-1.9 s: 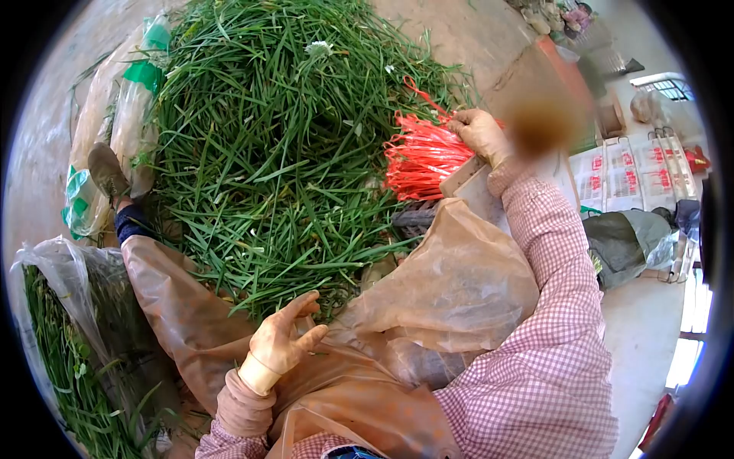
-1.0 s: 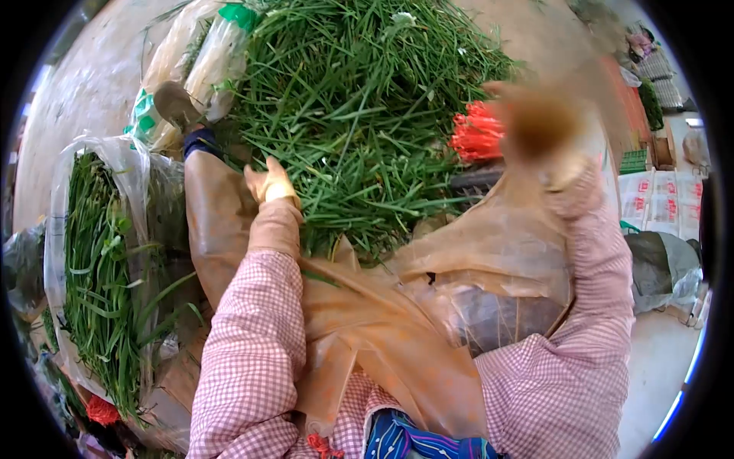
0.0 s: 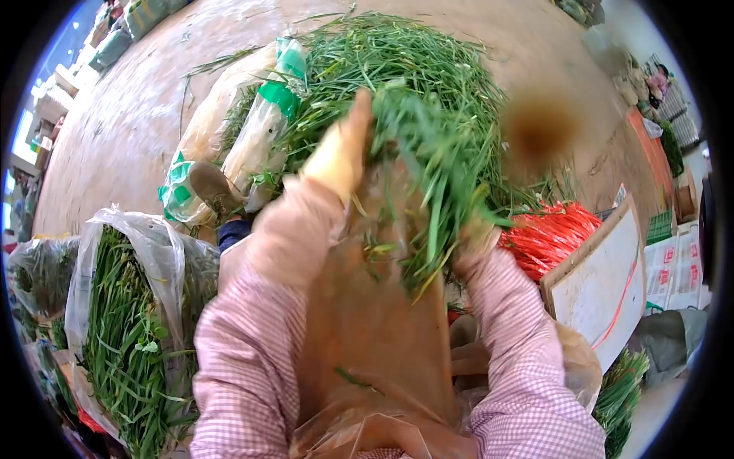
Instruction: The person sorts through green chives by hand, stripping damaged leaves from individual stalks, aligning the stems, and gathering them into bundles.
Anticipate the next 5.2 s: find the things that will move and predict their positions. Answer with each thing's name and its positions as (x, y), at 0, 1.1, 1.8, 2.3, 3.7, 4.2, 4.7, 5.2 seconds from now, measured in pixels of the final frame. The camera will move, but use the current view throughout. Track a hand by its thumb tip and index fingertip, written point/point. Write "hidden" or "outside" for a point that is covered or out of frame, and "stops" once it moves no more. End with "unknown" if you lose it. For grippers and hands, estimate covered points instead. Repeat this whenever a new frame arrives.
heap of loose chive scraps: (401, 132) (382, 139) (371, 146) (335, 175) stops
bunch of green chives: hidden hidden hidden (70, 374) (110, 262) (96, 266) (70, 294) (81, 312)
left hand: (366, 111)/(365, 112) (361, 219)/(335, 209) (183, 239)/(153, 200) outside (116, 275)/(111, 257) (102, 291)/(95, 273) (82, 310)/(71, 292) (96, 327)/(69, 291)
right hand: (459, 179)/(424, 176) (401, 207)/(386, 211) (400, 71)/(416, 65) (326, 337)/(326, 313) (171, 334)/(171, 329) (117, 315)/(117, 311) (97, 296)/(92, 245) (79, 348)/(54, 272)

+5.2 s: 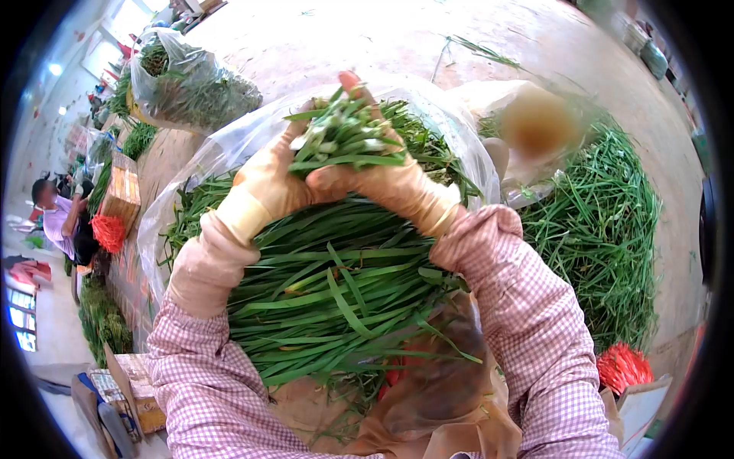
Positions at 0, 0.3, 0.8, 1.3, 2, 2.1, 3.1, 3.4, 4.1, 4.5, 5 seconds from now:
bunch of green chives: (335, 149) (247, 233) (455, 244) (532, 361) (508, 362) (505, 362) (578, 362) (590, 312) (525, 390) (483, 393) (477, 416)
left hand: (332, 184)/(310, 109) (271, 214)/(278, 154) (314, 250)/(291, 194) (567, 420)/(581, 323) (528, 356)/(528, 362) (523, 357)/(526, 360) (588, 355)/(577, 360) (628, 280)/(619, 294) (465, 441)/(463, 429) (382, 450)/(398, 442) (375, 452)/(399, 434)
right hand: (309, 191)/(350, 69) (228, 245)/(223, 127) (629, 215)/(610, 178) (631, 350)/(628, 333) (598, 350)/(594, 347) (600, 348)/(595, 344) (565, 356)/(547, 349) (533, 357)/(529, 354) (565, 348)/(542, 334) (555, 314)/(550, 316) (507, 342)/(515, 311)

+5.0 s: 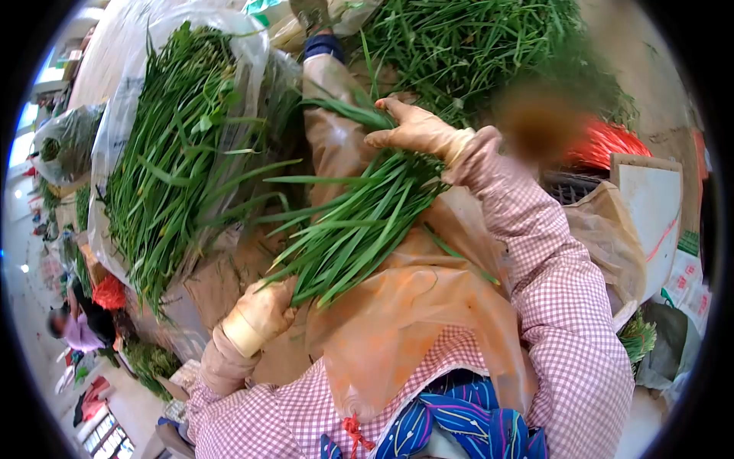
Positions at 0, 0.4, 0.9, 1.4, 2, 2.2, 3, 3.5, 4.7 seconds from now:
bunch of green chives: (361, 224) (355, 227) (327, 253) (348, 241) (318, 225) (327, 224) (351, 232) (339, 231) (340, 188)
left hand: (289, 307)/(303, 278) (289, 309)/(305, 295) (297, 303)/(297, 283) (294, 302)/(298, 291) (264, 277)/(279, 295) (262, 276)/(276, 293) (304, 316)/(307, 308) (298, 285)/(305, 284) (232, 209)/(282, 197)
right hand: (381, 134)/(382, 102) (444, 135)/(441, 90) (334, 257)/(326, 237) (400, 185)/(393, 168) (346, 291)/(308, 268) (365, 291)/(348, 277) (397, 154)/(397, 126) (440, 157)/(436, 104) (501, 132)/(508, 122)

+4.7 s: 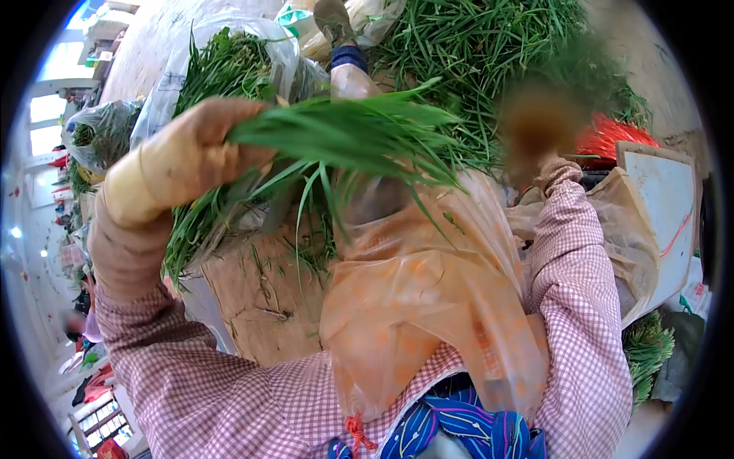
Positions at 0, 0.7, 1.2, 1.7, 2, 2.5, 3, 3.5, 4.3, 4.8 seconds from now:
bunch of green chives: (344, 135) (403, 144) (390, 207) (423, 184) (405, 190) (370, 169) (396, 190) (401, 192) (422, 162) (549, 165)
left hand: (261, 144)/(299, 142) (338, 246)/(339, 249) (317, 289)/(313, 239) (440, 215)/(432, 178) (414, 219)/(428, 198) (368, 181)/(410, 171) (415, 205)/(437, 202) (428, 197)/(433, 186) (440, 165)/(437, 121) (366, 152)/(364, 142)
right hand: (510, 131)/(518, 122) (479, 104)/(395, 92) (435, 108)/(409, 96) (436, 106)/(430, 111) (477, 67)/(470, 83) (466, 108)/(451, 85) (403, 118)/(385, 100) (410, 115)/(423, 115) (464, 97)/(467, 78) (673, 138)/(664, 133)

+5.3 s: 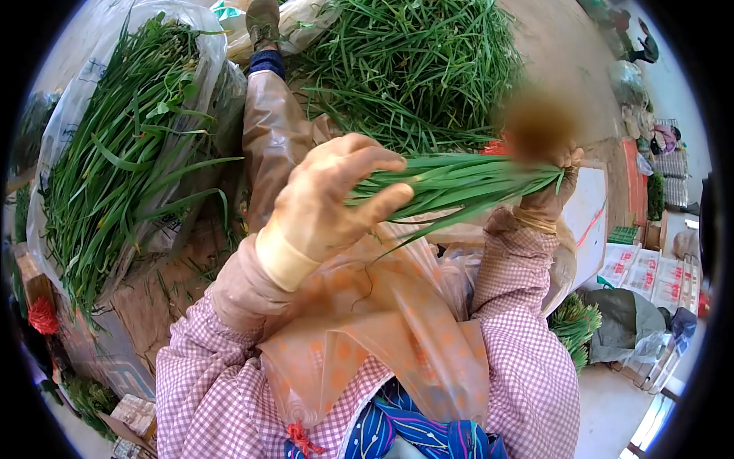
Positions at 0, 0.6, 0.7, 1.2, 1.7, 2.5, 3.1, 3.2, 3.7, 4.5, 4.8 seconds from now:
bunch of green chives: (464, 186) (459, 211) (456, 213) (450, 214) (454, 201) (440, 201) (446, 189) (445, 187) (439, 189) stops
left hand: (399, 188)/(394, 163) (293, 108)/(304, 118) (292, 129)/(301, 141) (374, 190)/(366, 195) (268, 157)/(275, 157) (363, 208)/(357, 218) (279, 190)/(279, 185) (313, 216)/(313, 213) (386, 213)/(373, 206) (280, 200)/(287, 201) (328, 232)/(322, 205)
right hand: (584, 153)/(577, 151) (579, 156)/(572, 156) (580, 156)/(573, 156) (569, 153)/(563, 154) (557, 149)/(554, 159) (538, 144)/(534, 151) (528, 133)/(525, 143) (527, 132)/(524, 143) (519, 149)/(518, 163) (513, 117)/(509, 125) (508, 120)/(502, 127)

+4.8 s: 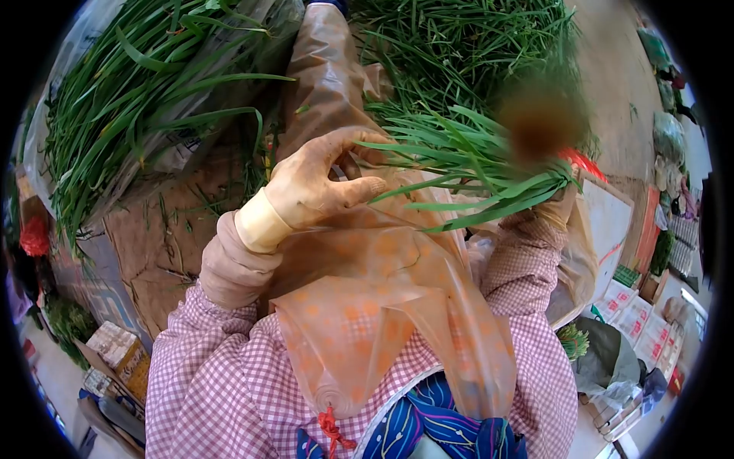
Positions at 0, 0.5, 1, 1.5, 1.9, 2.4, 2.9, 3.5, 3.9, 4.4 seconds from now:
bunch of green chives: (482, 166) (471, 165) (467, 157) (466, 166) (471, 159) (467, 141) (467, 141) (478, 162) (472, 161) (452, 174)
left hand: (387, 185)/(381, 153) (419, 194)/(424, 177) (349, 145)/(347, 117) (440, 193)/(424, 164) (432, 151)/(429, 164) (362, 157)/(354, 143) (428, 158)/(423, 146) (354, 193)/(348, 169) (387, 187)/(376, 152) (388, 156)/(372, 181)
right hand: (567, 128)/(560, 132) (548, 153)/(549, 157) (527, 152)/(528, 143) (547, 152)/(545, 153) (549, 150)/(545, 151) (558, 126)/(552, 128) (548, 131)/(542, 133) (558, 121)/(552, 123) (562, 119)/(554, 122) (553, 155)/(545, 157)

